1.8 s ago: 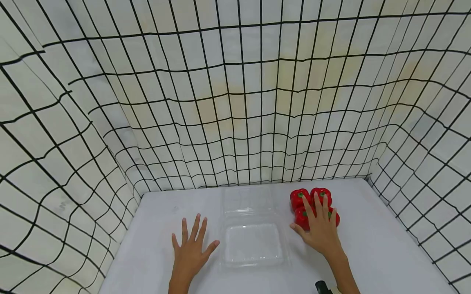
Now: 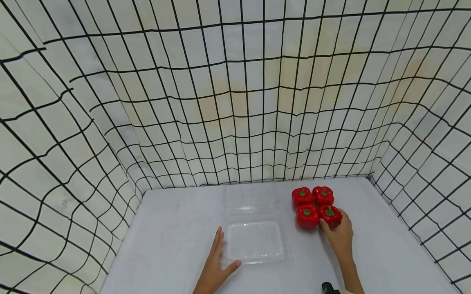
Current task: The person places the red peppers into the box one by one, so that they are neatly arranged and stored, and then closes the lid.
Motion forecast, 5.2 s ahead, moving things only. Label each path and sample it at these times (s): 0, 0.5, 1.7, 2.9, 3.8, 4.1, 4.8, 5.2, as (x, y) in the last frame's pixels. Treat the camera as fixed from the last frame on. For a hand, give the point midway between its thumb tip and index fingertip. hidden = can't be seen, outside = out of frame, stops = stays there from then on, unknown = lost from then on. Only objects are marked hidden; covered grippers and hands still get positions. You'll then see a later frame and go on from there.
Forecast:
red bell pepper: (330, 216) (332, 218) (346, 215) (261, 218) (241, 230) stops
right hand: (319, 214) (323, 215) (336, 209) (251, 217) (229, 227) (228, 226) (232, 224) (232, 224)

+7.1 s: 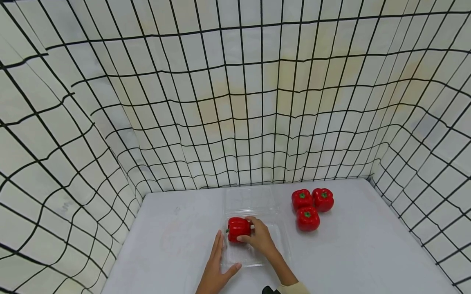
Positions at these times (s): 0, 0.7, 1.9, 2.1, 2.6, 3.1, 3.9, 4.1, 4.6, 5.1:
red bell pepper: (308, 219) (308, 219) (308, 219) (308, 219) (308, 218) (310, 219) (305, 215) (303, 213) (296, 212) (286, 213)
right hand: (233, 227) (238, 225) (302, 212) (300, 216) (299, 218) (300, 219) (294, 214) (291, 213) (286, 212) (277, 212)

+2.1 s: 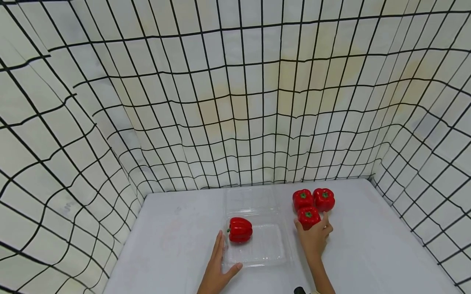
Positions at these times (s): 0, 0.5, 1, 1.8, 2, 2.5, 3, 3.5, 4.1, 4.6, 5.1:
red bell pepper: (309, 219) (309, 218) (311, 219) (306, 215) (304, 213) (297, 212) (287, 213) (276, 218) (270, 223) stops
right hand: (301, 216) (300, 218) (301, 219) (295, 214) (292, 213) (287, 212) (278, 212) (266, 217) (260, 221) stops

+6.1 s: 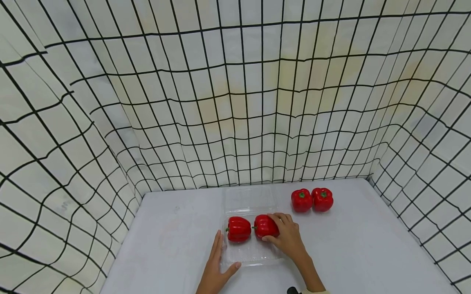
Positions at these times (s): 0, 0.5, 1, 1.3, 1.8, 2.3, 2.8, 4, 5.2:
right hand: (257, 225) (256, 225) (256, 225) (256, 225) (258, 224) (269, 217) (309, 203) (320, 200) (320, 205)

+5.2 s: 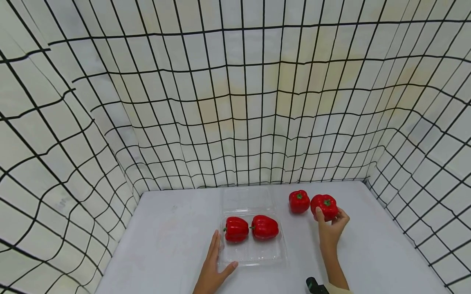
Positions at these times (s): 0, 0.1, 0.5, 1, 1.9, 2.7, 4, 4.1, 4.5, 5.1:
red bell pepper: (325, 207) (322, 208) (316, 211) (302, 212) (264, 221) (243, 239) (239, 248) stops
right hand: (318, 206) (316, 207) (308, 208) (295, 205) (260, 216) (234, 235) (229, 244) stops

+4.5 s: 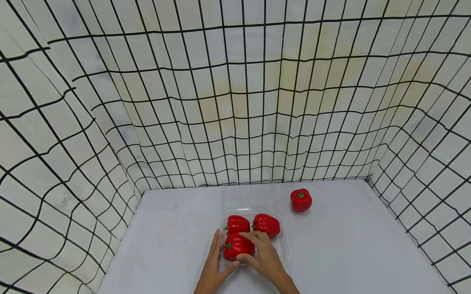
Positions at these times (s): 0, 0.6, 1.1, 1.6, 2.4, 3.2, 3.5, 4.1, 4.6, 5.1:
right hand: (229, 243) (228, 244) (229, 244) (231, 245) (232, 246) (233, 245) (232, 244) (246, 229) (286, 205) (296, 200)

